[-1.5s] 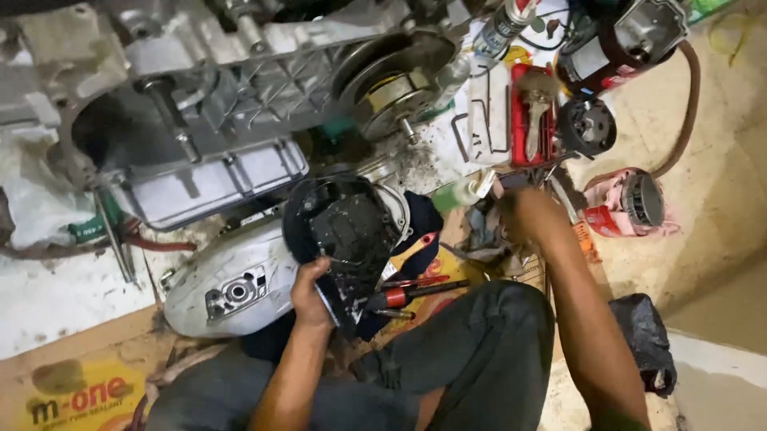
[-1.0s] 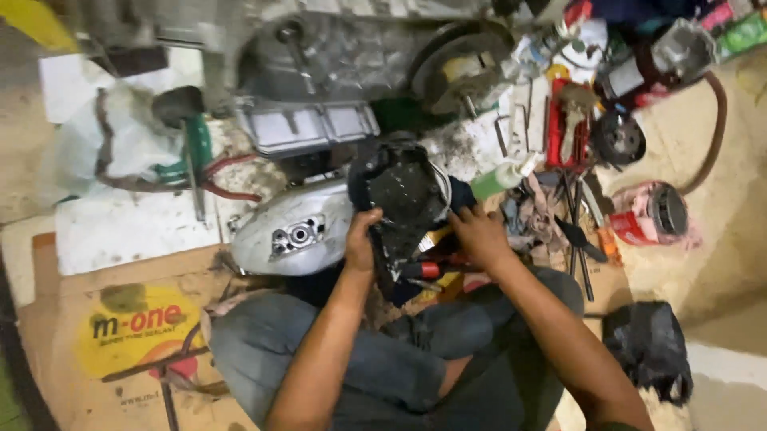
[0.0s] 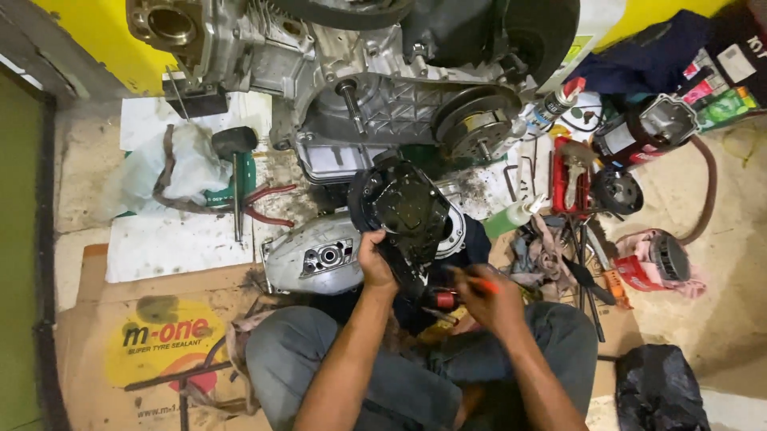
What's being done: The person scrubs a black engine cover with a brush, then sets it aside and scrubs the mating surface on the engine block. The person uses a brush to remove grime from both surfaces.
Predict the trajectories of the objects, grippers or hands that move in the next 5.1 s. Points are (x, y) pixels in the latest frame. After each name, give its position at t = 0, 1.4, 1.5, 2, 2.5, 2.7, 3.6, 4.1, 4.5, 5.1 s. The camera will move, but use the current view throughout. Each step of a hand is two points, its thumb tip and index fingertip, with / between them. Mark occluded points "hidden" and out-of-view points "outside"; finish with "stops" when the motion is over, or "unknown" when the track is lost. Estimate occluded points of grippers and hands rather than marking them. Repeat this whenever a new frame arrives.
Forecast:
black plastic engine cover: (401, 215) (368, 222) (374, 223) (403, 214) (439, 216) (431, 218) (434, 215) (432, 213) (449, 215) (426, 215)
brush with yellow and orange handle: (470, 281) (471, 267) (468, 275) (429, 264) (429, 228) (440, 215) (429, 239) (433, 242) (440, 237) (443, 228)
left hand: (383, 233)/(382, 225) (358, 244)/(360, 224) (361, 250)/(363, 234) (370, 222)/(388, 208) (389, 217)/(419, 214) (395, 227)/(401, 217) (390, 205)/(400, 203) (392, 215)/(398, 208) (400, 230)/(400, 218) (396, 224)/(382, 228)
right hand: (458, 289)/(463, 274) (454, 272)/(453, 262) (444, 279)/(439, 265) (410, 265)/(408, 250) (409, 234)/(415, 240) (416, 216)/(426, 205) (403, 240)/(411, 227) (409, 240)/(413, 227) (419, 227)/(426, 217) (426, 220)/(436, 212)

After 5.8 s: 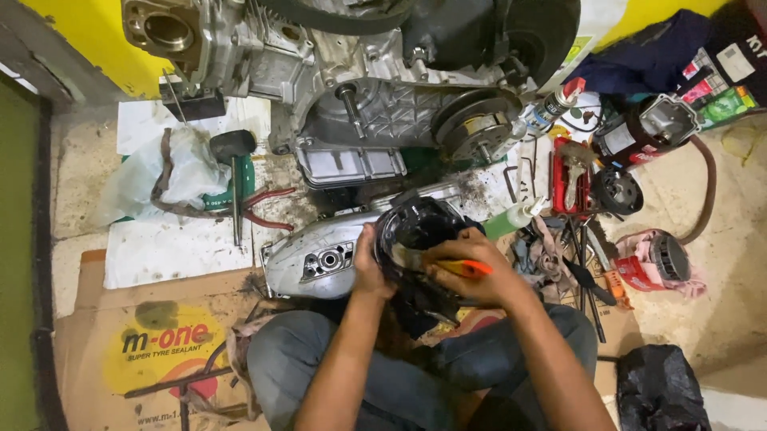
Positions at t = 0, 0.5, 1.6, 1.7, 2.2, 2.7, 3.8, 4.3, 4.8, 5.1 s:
black plastic engine cover: (419, 245) (423, 251) (429, 236) (440, 234) (432, 231) (422, 236) (408, 258) (416, 265) (413, 258) (413, 257)
brush with yellow and orange handle: (443, 262) (451, 247) (430, 254) (419, 264) (429, 269) (435, 246) (449, 251) (441, 246) (444, 232) (432, 258)
left hand: (368, 225)/(392, 218) (405, 253)/(418, 237) (378, 224)/(406, 220) (368, 220)/(405, 213) (393, 226)/(389, 222) (384, 215)/(390, 221) (402, 284)/(414, 208) (428, 281)/(418, 224) (421, 290)/(418, 226) (423, 295)/(421, 217)
right hand: (429, 272)/(425, 260) (434, 263)/(434, 244) (415, 258)/(413, 244) (402, 269)/(404, 257) (423, 284)/(418, 259) (420, 249)/(423, 240) (437, 265)/(434, 246) (429, 264)/(432, 250) (442, 245)/(438, 235) (440, 273)/(436, 252)

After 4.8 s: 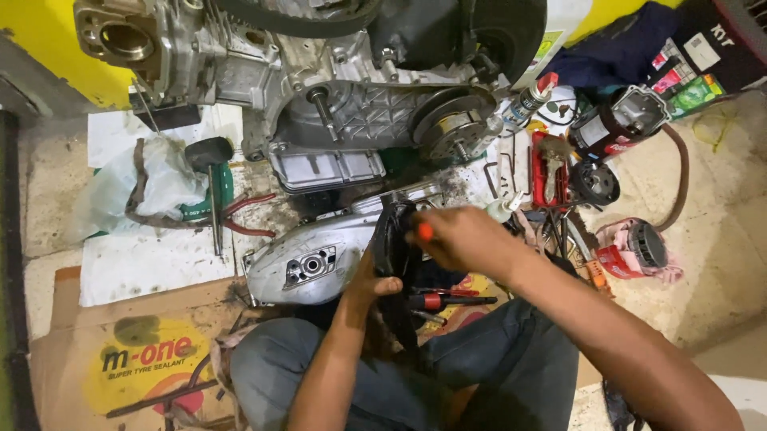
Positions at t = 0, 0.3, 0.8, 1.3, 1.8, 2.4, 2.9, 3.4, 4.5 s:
black plastic engine cover: (394, 257) (393, 257) (398, 256) (378, 245) (396, 245) (382, 242) hidden hidden hidden
brush with yellow and orange handle: (422, 230) (412, 256) (429, 249) (403, 274) (391, 299) (428, 297) (444, 303) (454, 304) (428, 303)
left hand: (404, 290)/(398, 225) (405, 294)/(400, 216) (399, 301)/(403, 229) (373, 254)/(378, 233) (353, 241)/(366, 241) (337, 253)/(390, 206) unknown
right hand: (420, 244)/(416, 233) (420, 272)/(416, 250) (422, 261)/(424, 249) (384, 278)/(377, 266) (378, 303)/(371, 282) (409, 301)/(404, 291) (435, 300)/(439, 292) (443, 300)/(442, 299) (412, 290)/(415, 293)

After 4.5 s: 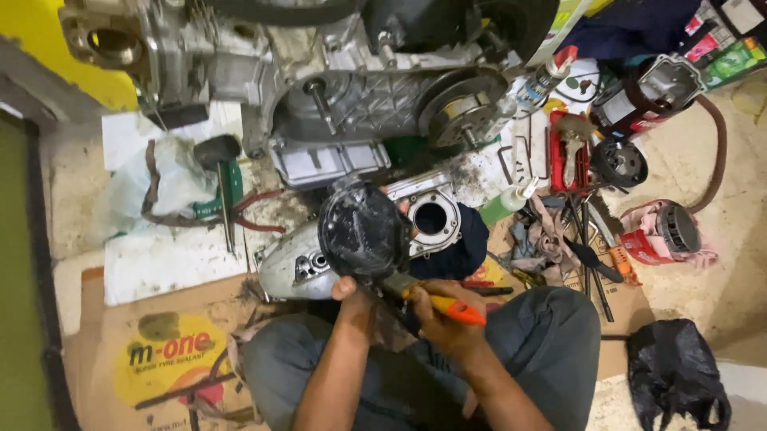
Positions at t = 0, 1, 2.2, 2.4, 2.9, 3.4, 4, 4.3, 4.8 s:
black plastic engine cover: hidden hidden hidden hidden hidden (379, 250) (380, 244) (385, 248) (401, 249)
brush with yellow and orange handle: (436, 300) (478, 280) (470, 275) (485, 258) (466, 254) (480, 269) (483, 281) (479, 265) (483, 289)
right hand: (420, 288)/(423, 290) (462, 274)/(463, 271) (449, 257)/(454, 259) (466, 250)/(472, 243) (444, 251)/(444, 242) (459, 268)/(454, 258) (458, 276)/(457, 268) (457, 261)/(459, 255) (462, 287)/(456, 276)

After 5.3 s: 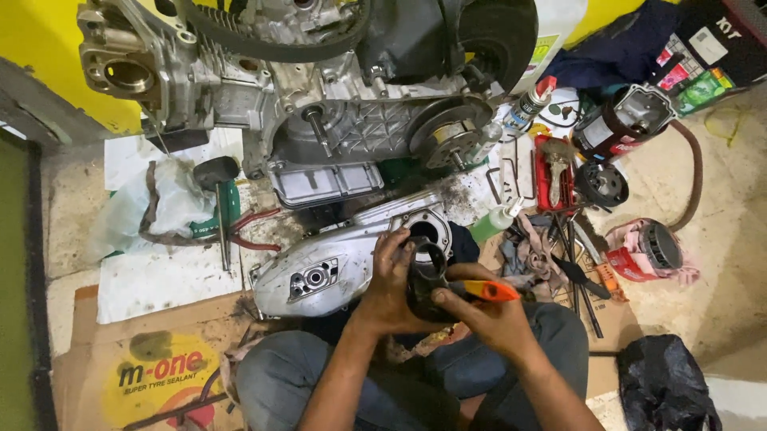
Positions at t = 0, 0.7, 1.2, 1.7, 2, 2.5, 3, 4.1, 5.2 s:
black plastic engine cover: (425, 281) (420, 296) (419, 270) (436, 258) (416, 251) (413, 249) (408, 256) (403, 262) (210, 230)
brush with yellow and orange handle: (477, 289) (486, 263) (462, 262) (489, 287) (467, 313) (495, 289) (480, 317) (513, 277) (428, 288)
left hand: (450, 318)/(408, 246) (453, 311)/(431, 273) (441, 272)/(422, 254) (452, 305)/(438, 275) (440, 300)/(432, 290) (428, 292)/(422, 294) (442, 301)/(429, 276) (426, 262)/(400, 259) (154, 235)/(162, 236)
right hand: (442, 300)/(440, 278) (455, 297)/(448, 294) (441, 280)/(438, 266) (475, 306)/(472, 299) (451, 323)/(451, 313) (477, 302)/(471, 301) (449, 330)/(453, 315) (486, 278)/(487, 272) (452, 305)/(450, 278)

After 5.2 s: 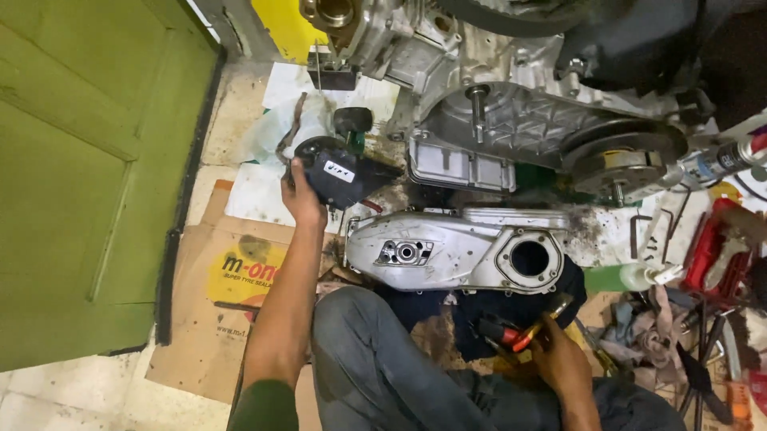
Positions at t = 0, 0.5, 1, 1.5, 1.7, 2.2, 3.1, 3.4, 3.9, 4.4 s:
black plastic engine cover: (338, 172) (354, 197) stops
brush with yellow and orange handle: (539, 323) (578, 319) (644, 338) stops
green spray bottle with white nozzle: (626, 278) (626, 278) (626, 278) (628, 304) (552, 320) (554, 314) (526, 324) (519, 349) (514, 383) (545, 378)
left hand: (295, 160)/(298, 163) (306, 189)/(271, 180) (478, 282)/(470, 252) (469, 268)/(468, 252) (470, 267)/(470, 256) (475, 264)/(474, 257) (470, 260)/(469, 252) (465, 251)/(465, 243) (466, 250)/(464, 242) (469, 259)/(467, 239)
right hand: (533, 342)/(542, 314) (534, 346)/(537, 315) (616, 302)/(703, 294) (655, 300)/(682, 290) (563, 289)/(574, 286) (558, 287)/(567, 277) (513, 292)/(524, 281) (498, 315)/(508, 304) (490, 345)/(502, 329) (551, 335)/(549, 344)

